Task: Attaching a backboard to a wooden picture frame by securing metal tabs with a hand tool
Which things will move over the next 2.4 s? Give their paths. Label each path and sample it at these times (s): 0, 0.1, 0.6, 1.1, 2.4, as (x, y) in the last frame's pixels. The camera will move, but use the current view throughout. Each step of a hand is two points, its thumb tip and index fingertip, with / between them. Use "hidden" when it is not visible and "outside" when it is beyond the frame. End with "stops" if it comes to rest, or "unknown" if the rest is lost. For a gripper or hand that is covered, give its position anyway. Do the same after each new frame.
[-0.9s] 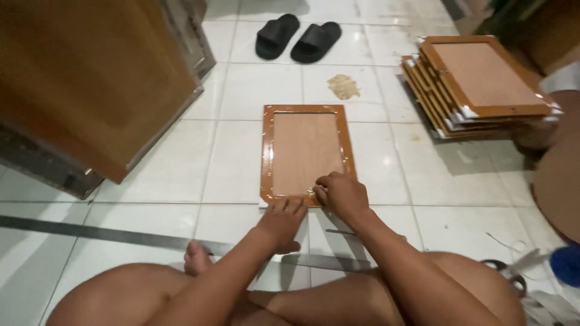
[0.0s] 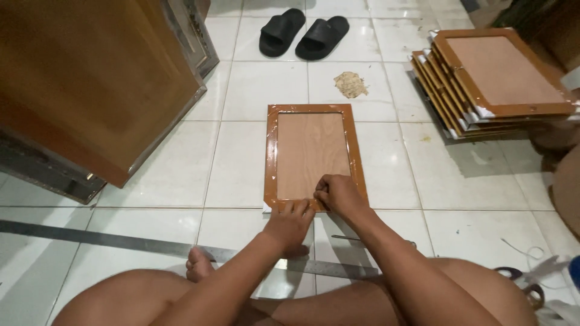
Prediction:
small metal hanger tab: (317, 193) (323, 187) (519, 179) (496, 222) (480, 222)
left hand: (306, 249)/(311, 213) (308, 246)/(311, 209) (303, 243)/(309, 204) (301, 242)/(313, 202) (276, 188)/(249, 175)
right hand: (319, 194)/(319, 190) (324, 190)/(325, 185) (509, 176)/(505, 174) (482, 220)/(485, 220) (365, 166)/(375, 165)

